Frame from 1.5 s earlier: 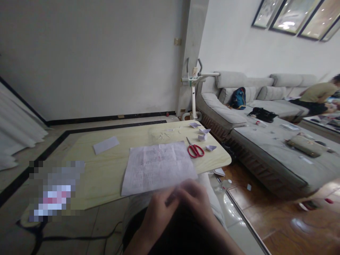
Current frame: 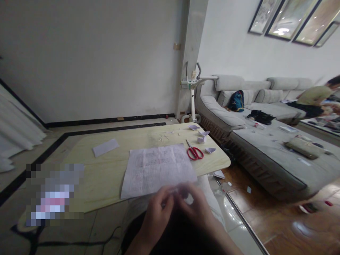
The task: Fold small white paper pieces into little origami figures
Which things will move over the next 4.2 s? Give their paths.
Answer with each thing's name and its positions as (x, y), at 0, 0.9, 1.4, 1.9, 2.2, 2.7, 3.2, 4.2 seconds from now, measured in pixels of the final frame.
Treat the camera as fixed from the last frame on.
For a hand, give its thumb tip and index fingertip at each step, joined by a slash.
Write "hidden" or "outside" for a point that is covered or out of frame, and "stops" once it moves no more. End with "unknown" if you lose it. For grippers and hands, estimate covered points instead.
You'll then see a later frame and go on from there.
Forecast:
small white folded paper piece: (174, 191) (175, 192) (176, 195) (175, 195) (175, 195) (175, 198) (176, 191) (176, 194)
left hand: (173, 194)/(178, 188) (174, 194)/(172, 187) (173, 192)/(176, 196) (172, 191)/(174, 195) (175, 193)/(177, 198) (173, 196)/(174, 201) (167, 187)/(170, 189) (171, 190)/(173, 192)
right hand: (178, 196)/(177, 193) (176, 192)/(176, 194) (176, 192)/(179, 200) (177, 192)/(178, 202) (177, 191)/(180, 201) (176, 194)/(178, 200) (183, 189)/(184, 194) (181, 191)/(182, 195)

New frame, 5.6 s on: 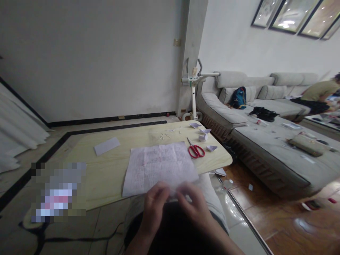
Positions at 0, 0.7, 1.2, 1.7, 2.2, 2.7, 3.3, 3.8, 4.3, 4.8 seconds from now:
small white folded paper piece: (173, 192) (171, 194) (171, 194) (174, 199) (172, 197) (177, 198) (178, 197) (176, 195) (180, 194) (177, 194)
left hand: (170, 187)/(170, 196) (168, 186)/(168, 195) (173, 192)/(170, 205) (173, 193)/(169, 210) (175, 194)/(175, 214) (176, 194)/(178, 218) (175, 194)/(172, 218) (172, 191)/(171, 215) (176, 195)/(172, 216) (175, 191)/(175, 203)
right hand: (177, 192)/(178, 198) (174, 194)/(175, 205) (173, 197)/(175, 212) (175, 199)/(177, 215) (179, 197)/(182, 219) (181, 194)/(188, 214) (180, 193)/(185, 207) (181, 191)/(184, 210) (182, 193)/(179, 204) (178, 191)/(176, 194)

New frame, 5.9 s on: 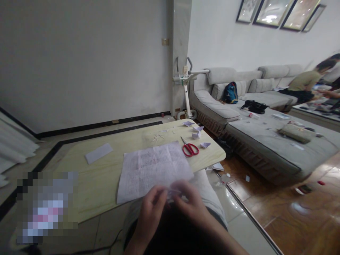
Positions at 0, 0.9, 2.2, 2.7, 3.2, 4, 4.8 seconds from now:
left hand: (166, 191)/(169, 193) (168, 190)/(172, 190) (169, 196)/(173, 196) (169, 194)/(172, 194) (170, 194)/(172, 196) (169, 190)/(168, 190) (173, 192)/(175, 189)
right hand: (176, 196)/(172, 189) (179, 194)/(173, 186) (176, 195)/(174, 196) (175, 193)/(174, 196) (173, 194)/(176, 197) (178, 193)/(180, 193) (175, 191)/(175, 196)

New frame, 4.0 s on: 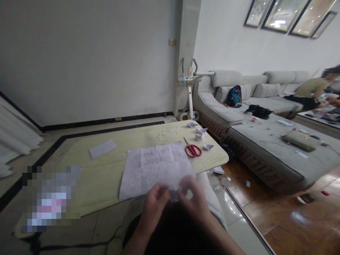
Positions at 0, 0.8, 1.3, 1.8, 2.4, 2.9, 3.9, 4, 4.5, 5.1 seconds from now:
small white folded paper piece: (174, 193) (179, 190) (174, 189) (176, 188) (175, 187) (175, 187) (201, 154) (203, 151) (212, 137) (210, 141)
left hand: (171, 188)/(170, 189) (175, 191)/(177, 188) (176, 193)/(176, 190) (175, 193)/(174, 194) (173, 190)/(173, 194) (173, 190)/(173, 194) (201, 156)/(201, 158) (202, 152)/(203, 154) (203, 144)/(201, 143) (207, 147)/(204, 146)
right hand: (180, 192)/(181, 192) (177, 190)/(177, 195) (179, 190)/(181, 193) (176, 190)/(180, 194) (176, 189)/(180, 194) (176, 188)/(181, 194) (202, 155)/(203, 160) (204, 152)/(204, 156) (211, 140)/(213, 142) (210, 142)/(212, 144)

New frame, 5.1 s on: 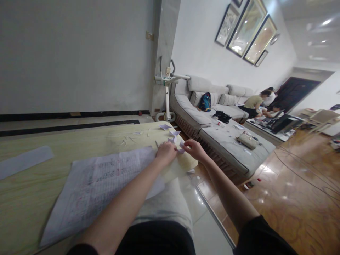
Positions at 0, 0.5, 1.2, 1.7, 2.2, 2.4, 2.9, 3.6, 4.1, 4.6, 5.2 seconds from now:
small white folded paper piece: (182, 145) (188, 141) (188, 146) (180, 149) (169, 159) (169, 161) (169, 166) (164, 174) (157, 180) (156, 183) (151, 184)
small white origami figure: (181, 151) (184, 153) (184, 151) (174, 154) (165, 164) (164, 166) (165, 170) (160, 183) (154, 188) (154, 191) (149, 191)
left hand: (179, 151)/(176, 150) (187, 157)/(178, 152) (185, 154)/(182, 152) (178, 158)/(177, 157) (169, 172)/(162, 177) (170, 173)/(162, 180) (168, 172)/(165, 183) (158, 174)/(161, 190) (151, 176)/(155, 193) (149, 178)/(158, 195) (144, 180)/(153, 185)
right hand: (182, 146)/(184, 148) (187, 143)/(188, 145) (189, 146)/(189, 148) (182, 148)/(182, 152) (171, 165)/(171, 166) (171, 168)/(171, 170) (170, 171)/(169, 171) (167, 180)/(169, 184) (160, 188)/(158, 197) (160, 186)/(160, 192) (154, 189)/(153, 198)

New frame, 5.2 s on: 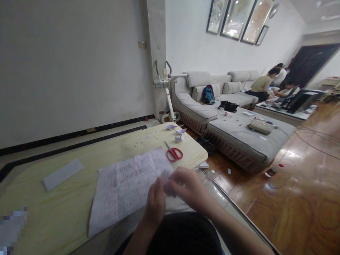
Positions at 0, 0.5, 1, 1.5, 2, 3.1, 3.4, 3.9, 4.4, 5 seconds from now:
small white folded paper piece: (166, 179) (161, 183) (166, 191) (169, 183) (171, 182) (168, 185) (169, 187) stops
left hand: (160, 176)/(168, 181) (160, 175)/(169, 188) (172, 193)/(175, 211) (167, 184)/(172, 190) (167, 186)/(169, 187) (161, 188)/(168, 189) (165, 189)/(171, 189) (164, 185)/(169, 188) stops
right hand: (169, 183)/(170, 190) (168, 185)/(165, 186) (170, 186)/(167, 188) (172, 183)/(168, 181) (176, 179)/(171, 177) (174, 184)/(173, 193) (173, 185)/(171, 194) (173, 190)/(170, 180) (171, 187)/(169, 189) (172, 187)/(170, 192)

